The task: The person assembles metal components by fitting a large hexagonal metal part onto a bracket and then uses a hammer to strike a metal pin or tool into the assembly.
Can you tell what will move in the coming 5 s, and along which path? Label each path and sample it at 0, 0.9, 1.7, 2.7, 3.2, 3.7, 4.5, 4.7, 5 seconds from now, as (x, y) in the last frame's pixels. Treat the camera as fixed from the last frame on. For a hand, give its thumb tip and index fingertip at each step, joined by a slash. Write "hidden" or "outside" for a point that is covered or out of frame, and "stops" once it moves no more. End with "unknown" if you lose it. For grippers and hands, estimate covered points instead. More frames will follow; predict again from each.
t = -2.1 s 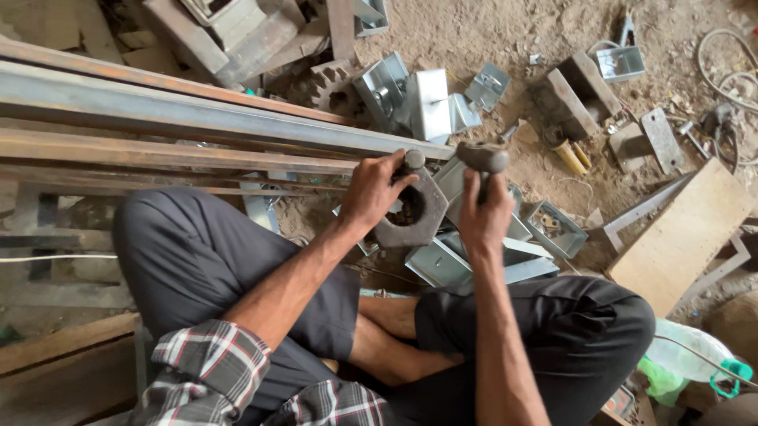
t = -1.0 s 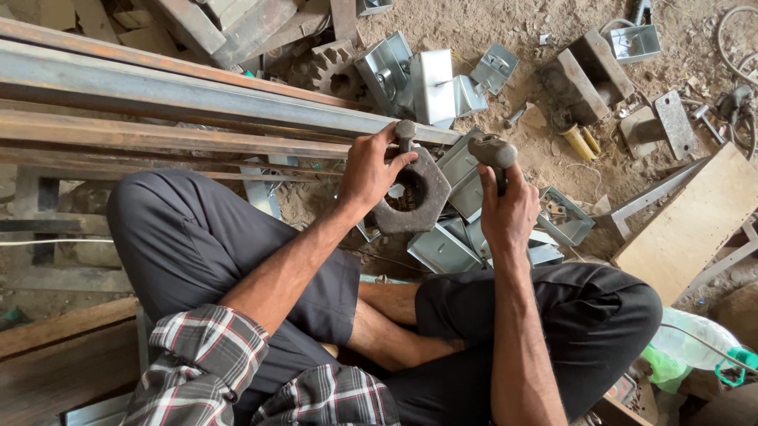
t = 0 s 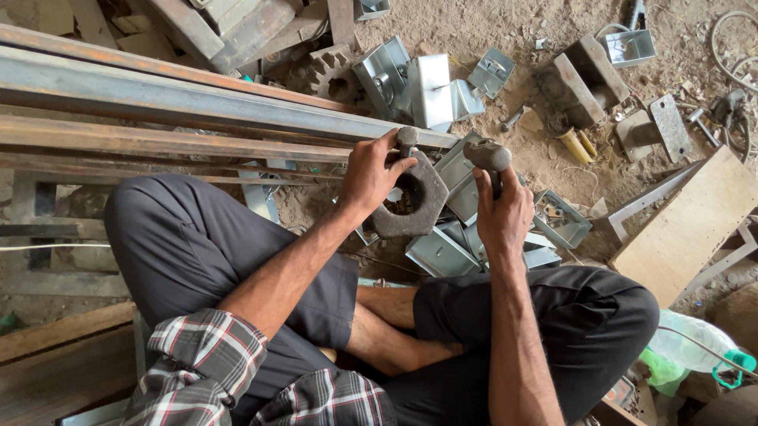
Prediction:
steel punch: (406, 142) (408, 152) (424, 162) (407, 138) (407, 137) (410, 142) stops
left hand: (416, 161)/(409, 137) (418, 166)/(411, 148) (428, 176)/(419, 160) (419, 160)/(415, 140) (418, 158)/(412, 141) (421, 163)/(416, 144) stops
right hand: (479, 168)/(488, 167) (476, 178)/(484, 185) (472, 183)/(485, 180) (491, 166)/(502, 165) stops

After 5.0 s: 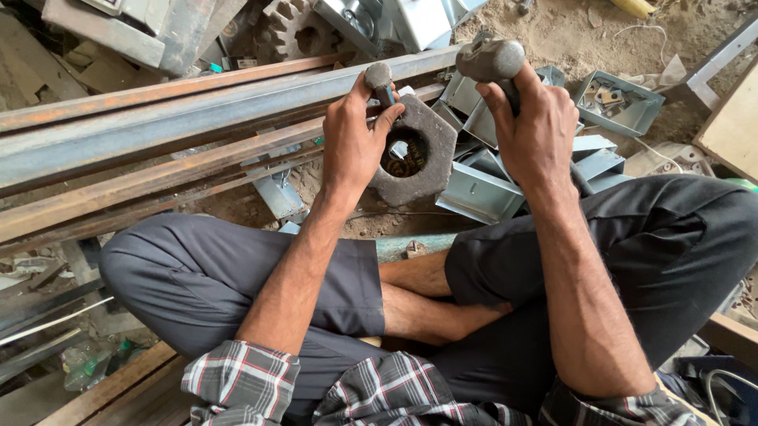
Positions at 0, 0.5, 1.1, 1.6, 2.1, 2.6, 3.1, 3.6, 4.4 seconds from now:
hammer with dark handle: (495, 70) (494, 71) (494, 71) (492, 72) (492, 72) (491, 73) (492, 70) (469, 84) (399, 64)
steel punch: (383, 86) (381, 87) (382, 88) (381, 88) (382, 87) (382, 89) (385, 88) (390, 112) (381, 88)
left hand: (403, 108)/(390, 85) (403, 108)/(390, 85) (406, 110)/(391, 87) (403, 109)/(390, 89) (404, 108)/(390, 87) (403, 109)/(390, 89) (406, 111)/(393, 88) (405, 126)/(384, 100) (387, 110)/(374, 82)
right hand: (478, 83)/(498, 76) (476, 82)/(497, 74) (476, 83)/(497, 74) (474, 85)/(495, 78) (475, 83)/(495, 81) (474, 85)/(496, 86) (476, 83)/(495, 82) (465, 106)/(484, 91) (399, 106)/(422, 103)

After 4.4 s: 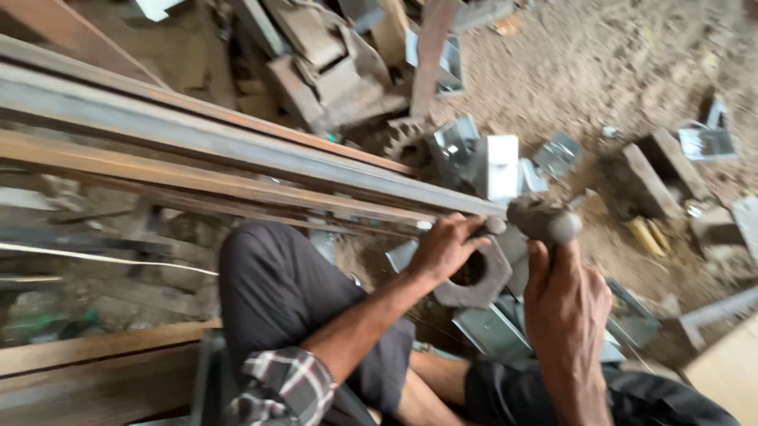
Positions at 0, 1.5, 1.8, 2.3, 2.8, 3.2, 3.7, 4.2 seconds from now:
hammer with dark handle: (546, 227) (614, 316) (615, 316) (613, 317) (612, 315) (613, 317) (612, 321) (539, 268)
steel punch: (489, 228) (487, 231) (489, 230) (489, 231) (489, 229) (489, 230) (494, 238) (497, 251)
left hand: (486, 244)/(486, 222) (493, 249)/(490, 228) (494, 248)/(492, 229) (495, 248)/(491, 229) (494, 246)/(490, 227) (495, 248)/(491, 229) (498, 256)/(494, 234) (500, 264)/(500, 241)
right hand: (537, 249)/(547, 255) (626, 321)/(591, 324) (625, 320)/(590, 323) (624, 321)/(591, 324) (624, 320)/(590, 323) (623, 320)/(588, 323) (618, 326)/(586, 327) (529, 283)/(536, 299)

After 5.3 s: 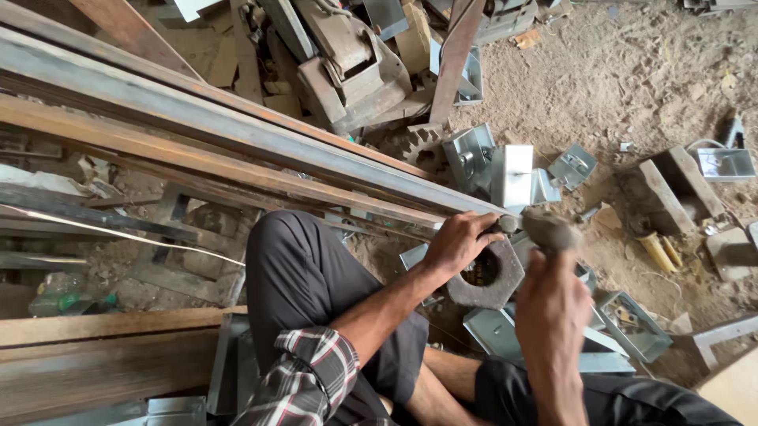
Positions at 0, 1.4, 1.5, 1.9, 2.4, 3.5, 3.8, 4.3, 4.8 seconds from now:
hammer with dark handle: (551, 237) (547, 224) (568, 226) (587, 221) (531, 216) (522, 248) (523, 243) (524, 240) (513, 229)
steel punch: (502, 225) (507, 222) (507, 225) (517, 223) (489, 222) (487, 218) (486, 219) (486, 218) (480, 227)
right hand: (533, 250)/(542, 247) (537, 237)/(547, 243) (555, 243)/(566, 240) (560, 239)/(570, 232) (528, 224)/(539, 223) (531, 253)/(513, 256) (525, 248)/(508, 254) (524, 245)/(512, 247) (507, 246)/(522, 245)

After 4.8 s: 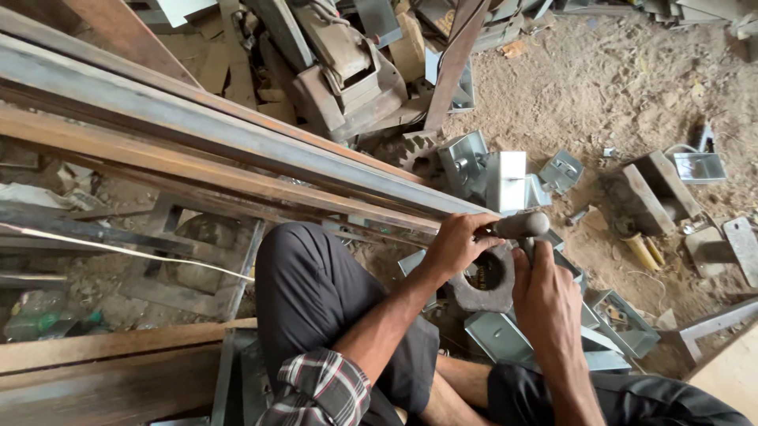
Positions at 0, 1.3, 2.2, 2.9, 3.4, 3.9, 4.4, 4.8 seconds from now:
hammer with dark handle: (523, 231) (512, 225) (533, 246) (574, 304) (572, 308) (561, 272) (535, 225) (534, 225)
steel punch: (486, 230) (475, 228) (476, 244) (453, 213) (493, 225) (502, 230) (495, 229) (489, 229)
left hand: (506, 240)/(503, 216) (494, 240)/(491, 224) (491, 237)/(485, 220) (443, 180)/(440, 201) (510, 233)/(501, 228) (507, 241)/(501, 219) (506, 238)/(491, 233) (500, 241)/(492, 219)
right hand: (519, 248)/(532, 246) (522, 250)/(530, 246) (527, 262)/(535, 264) (575, 314)/(553, 322) (569, 321)/(550, 326) (548, 291)/(543, 293) (527, 249)/(531, 240) (533, 242)/(538, 245)

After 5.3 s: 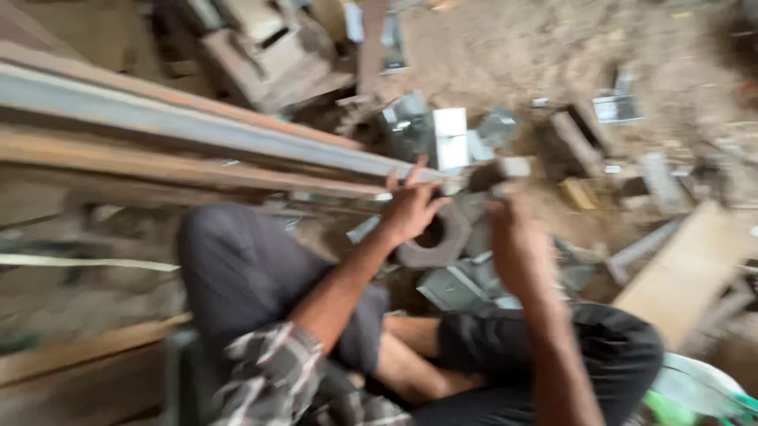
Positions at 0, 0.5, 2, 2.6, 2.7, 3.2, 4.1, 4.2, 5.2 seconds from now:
hammer with dark handle: (500, 179) (515, 269) (550, 280) (540, 267) (542, 268) (540, 269) (541, 268) (541, 268) (533, 261)
steel punch: (444, 189) (442, 188) (428, 198) (416, 188) (431, 193) (432, 190) (435, 184) (441, 188) hidden
left hand: (448, 201)/(447, 180) (454, 174)/(443, 202) (412, 157)/(418, 188) (396, 147)/(402, 177) (425, 154)/(427, 190) (438, 162)/(437, 177) (453, 174)/(453, 186) (463, 182)/(460, 193) (436, 239)/(462, 228)
right hand: (491, 215)/(491, 203) (514, 282)/(493, 286) (550, 289)/(526, 288) (538, 277)/(516, 279) stops

